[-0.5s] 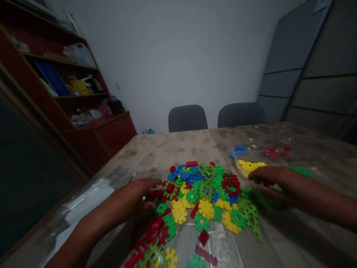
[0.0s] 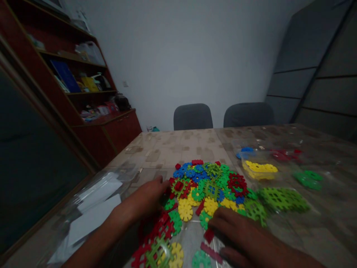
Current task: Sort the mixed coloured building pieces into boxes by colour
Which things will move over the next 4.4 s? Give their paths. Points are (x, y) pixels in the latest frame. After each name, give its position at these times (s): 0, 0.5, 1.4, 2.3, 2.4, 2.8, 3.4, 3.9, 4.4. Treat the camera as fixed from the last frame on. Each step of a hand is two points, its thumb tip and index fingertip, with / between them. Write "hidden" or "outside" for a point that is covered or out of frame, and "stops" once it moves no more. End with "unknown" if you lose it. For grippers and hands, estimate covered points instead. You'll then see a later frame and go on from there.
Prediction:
red square lattice piece: hidden (163, 227) (182, 217) (197, 211) (199, 210) (200, 212) (200, 212) (200, 212) (207, 196)
red open-centred toothed piece: hidden hidden hidden (185, 232) (190, 229) (192, 230) (192, 230) (188, 233) (216, 201)
left hand: (160, 211)/(169, 192) (156, 212)/(160, 192) (163, 225)/(171, 200) unknown
right hand: (222, 250)/(210, 236) outside/(151, 262) (218, 257)/(206, 233) (208, 250)/(206, 242) (206, 245)/(201, 233) (211, 234)/(207, 227) (216, 232)/(212, 232) (194, 248)/(192, 241) (215, 202)/(220, 207)

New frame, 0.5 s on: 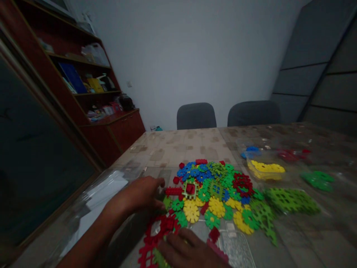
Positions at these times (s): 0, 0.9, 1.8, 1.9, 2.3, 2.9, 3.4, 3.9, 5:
red square lattice piece: (168, 225) (187, 215) (201, 210) (203, 208) (204, 211) (204, 211) (204, 211) (212, 195) (217, 206)
red open-centred toothed piece: hidden hidden (190, 230) (195, 228) (197, 229) (197, 229) (192, 231) (221, 200) (297, 151)
left hand: (161, 210)/(165, 190) (168, 222)/(176, 198) unknown
right hand: (162, 267)/(157, 258) (224, 257)/(211, 232) (213, 249)/(211, 241) (211, 244)/(206, 232) (216, 234)/(212, 226) (221, 231)/(217, 231) (199, 246)/(197, 239) (220, 201)/(226, 206) (301, 133)/(298, 139)

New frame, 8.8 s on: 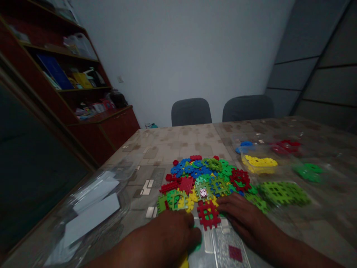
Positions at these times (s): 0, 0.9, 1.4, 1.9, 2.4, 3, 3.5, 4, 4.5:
bunch of yellow gear pieces: (184, 262) (192, 246) (195, 239) (197, 204) (196, 195) (206, 195) (215, 199) (262, 158) hidden
left hand: (180, 244)/(189, 248) (182, 248)/(187, 256) (182, 235)/(191, 238) (188, 204)/(191, 206) (189, 196)/(192, 197) (196, 196)/(198, 195) (207, 210)/(208, 203) (190, 188)/(192, 192) (165, 214)/(176, 190)
right hand: (230, 218)/(216, 209) (227, 216)/(212, 207) (219, 213)/(215, 211) (213, 216)/(211, 210) (217, 203)/(216, 208) (220, 195)/(219, 201) (221, 192)/(225, 192) (267, 145)/(266, 149) (254, 212)/(238, 196)

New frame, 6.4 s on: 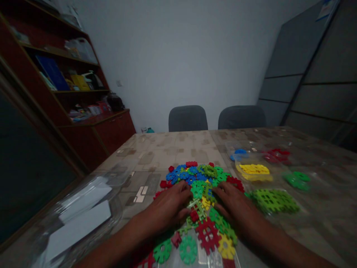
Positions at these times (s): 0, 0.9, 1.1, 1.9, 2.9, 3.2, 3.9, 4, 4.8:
light green square lattice piece: (221, 221) (224, 225) (226, 228) (236, 196) (291, 190) (292, 191) (289, 201) (288, 201) (286, 206)
left hand: (188, 212)/(193, 203) (187, 211)/(191, 207) (186, 212)/(190, 208) (186, 210)/(191, 207) (184, 208)/(192, 207) (185, 206)/(192, 206) stops
right hand: (217, 204)/(211, 196) (231, 235)/(222, 221) (238, 243)/(226, 221) (237, 195)/(230, 191) (295, 182)/(287, 183) (293, 182)/(285, 183) (294, 202)/(287, 199) (294, 202)/(287, 201) (283, 201)/(286, 204)

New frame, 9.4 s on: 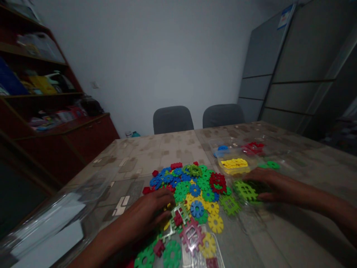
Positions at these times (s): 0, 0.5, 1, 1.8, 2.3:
blue gear piece: (197, 208) (197, 208) (198, 211) (199, 216) (201, 218)
left hand: (169, 213)/(175, 213) (153, 197)/(158, 195) (157, 208)/(165, 194) (160, 205)/(167, 200) (159, 203)/(168, 188)
right hand: (257, 195)/(242, 181) (238, 199)/(223, 192) (184, 202)/(178, 190) (189, 202)/(186, 192) (190, 201)/(179, 189)

